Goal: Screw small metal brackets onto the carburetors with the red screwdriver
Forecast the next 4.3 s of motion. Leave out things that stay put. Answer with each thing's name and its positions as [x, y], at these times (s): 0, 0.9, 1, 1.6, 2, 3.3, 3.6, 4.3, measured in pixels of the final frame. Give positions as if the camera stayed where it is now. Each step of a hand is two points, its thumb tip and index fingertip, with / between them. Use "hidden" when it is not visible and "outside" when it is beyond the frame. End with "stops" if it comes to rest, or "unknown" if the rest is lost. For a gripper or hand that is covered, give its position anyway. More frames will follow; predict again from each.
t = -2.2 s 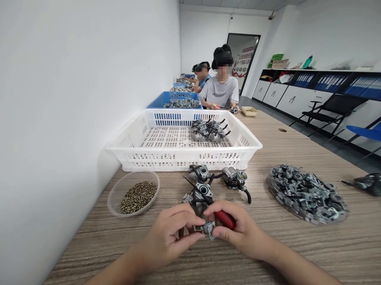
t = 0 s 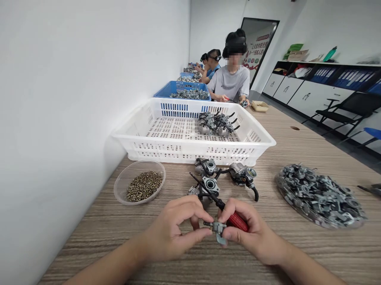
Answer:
red-handled screwdriver: [224, 208] [230, 205] [230, 204] [230, 206] [229, 207] [285, 230] [275, 240] [276, 239]
small metal bracket: [218, 230] [218, 231] [217, 229] [216, 229] [217, 231] [206, 208] [211, 212] [211, 214]
left hand: [211, 233]/[214, 225] [209, 234]/[214, 228] [211, 233]/[216, 229] [213, 231]/[210, 223] [214, 238]/[214, 226] [209, 211]/[204, 203] [212, 215]/[210, 208] [212, 217]/[209, 211]
right hand: [224, 237]/[224, 226] [221, 240]/[219, 229] [220, 237]/[220, 225] [220, 234]/[219, 225] [222, 235]/[220, 228] [354, 275]/[282, 240] [344, 281]/[275, 257] [314, 260]/[276, 257]

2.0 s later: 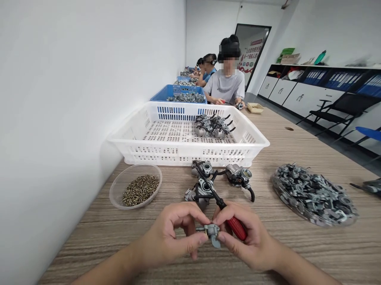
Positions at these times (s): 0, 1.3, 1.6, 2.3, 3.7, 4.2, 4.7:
red-handled screwdriver: [224, 208] [276, 228] [265, 238] [267, 237] [263, 232] [262, 227] [257, 222]
small metal bracket: [213, 233] [201, 210] [207, 214] [206, 215] [202, 209] [201, 205] [195, 199]
small brass screw: [207, 232] hidden hidden hidden hidden hidden [213, 217]
left hand: [209, 240]/[209, 228] [204, 212]/[200, 205] [207, 216]/[206, 210] [208, 218]/[205, 213] [202, 214]/[201, 205] [201, 210]/[199, 202] [196, 203]/[194, 197]
right hand: [217, 236]/[216, 229] [337, 269]/[273, 238] [326, 274]/[266, 255] [300, 256]/[268, 255] [266, 239]/[257, 233] [249, 228]/[260, 222] unknown

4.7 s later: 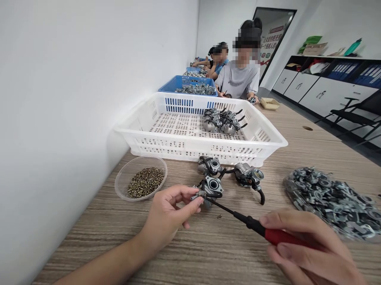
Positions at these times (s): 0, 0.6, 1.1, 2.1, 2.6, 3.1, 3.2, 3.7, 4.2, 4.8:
red-handled screwdriver: [273, 232] [265, 224] [267, 224] [266, 226] [265, 226] [265, 223] [266, 225] [265, 226] [269, 232] [264, 225]
small metal bracket: [201, 197] [202, 198] [203, 199] [203, 200] [204, 200] [204, 200] [206, 203] [205, 201] [208, 209] [209, 212]
left hand: [202, 202]/[199, 195] [203, 202]/[200, 194] [203, 204]/[200, 196] [204, 205]/[201, 198] [204, 205]/[200, 199] [204, 206]/[202, 201] [205, 207]/[203, 202] [206, 207]/[200, 200] [209, 212]/[205, 204] [211, 214]/[207, 207]

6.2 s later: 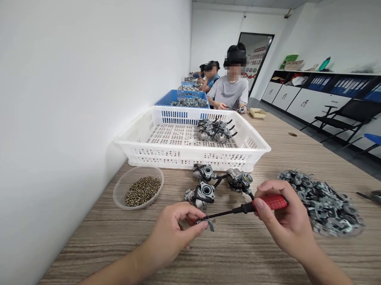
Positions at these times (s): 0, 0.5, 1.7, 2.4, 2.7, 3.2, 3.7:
red-handled screwdriver: [249, 207] [251, 214] [249, 222] [247, 217] [253, 222] [252, 221] [251, 215]
small metal bracket: [207, 222] [206, 224] [199, 210] [199, 210] [202, 216] stops
left hand: [208, 224]/[205, 220] [208, 227]/[204, 223] [203, 215]/[199, 206] [202, 215]/[199, 208] [205, 220]/[201, 214] [204, 220]/[200, 214] [203, 216]/[203, 213]
right hand: [255, 199]/[259, 191] [268, 211]/[264, 201] [255, 224]/[257, 220] [256, 223]/[254, 216] [261, 223]/[260, 217] [257, 223]/[257, 213] [253, 214]/[255, 209]

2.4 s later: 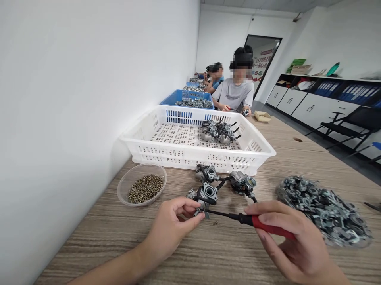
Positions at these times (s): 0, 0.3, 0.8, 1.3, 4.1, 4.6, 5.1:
red-handled screwdriver: [251, 220] [257, 226] [257, 225] [255, 219] hidden hidden [228, 228]
small metal bracket: [202, 211] [205, 217] [204, 217] [204, 214] hidden hidden [213, 226]
right hand: [260, 227]/[259, 220] [265, 227]/[265, 221] [262, 227]/[262, 217] [257, 217]/[260, 213] unknown

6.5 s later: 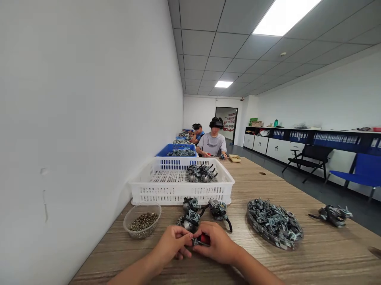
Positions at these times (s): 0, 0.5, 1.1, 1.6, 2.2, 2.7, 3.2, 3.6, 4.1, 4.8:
red-handled screwdriver: [205, 239] [204, 243] [233, 250] [230, 251] [232, 252] [234, 252] [234, 251] stops
small metal bracket: [196, 241] [196, 245] [224, 248] [219, 248] [220, 247] [223, 247] [223, 246] stops
left hand: [196, 232]/[190, 239] [190, 222]/[184, 237] [187, 222]/[176, 234] [187, 235]/[178, 242] [181, 232]/[174, 241] [183, 235]/[173, 236] [180, 233]/[172, 234] [179, 233]/[174, 231] [179, 228]/[173, 229] [180, 231]/[185, 213]
right hand: [192, 249]/[196, 241] [192, 255]/[195, 243] [220, 253]/[223, 246] [217, 253]/[220, 242] [218, 255]/[220, 244] [220, 253]/[223, 243] [221, 251]/[224, 243] stops

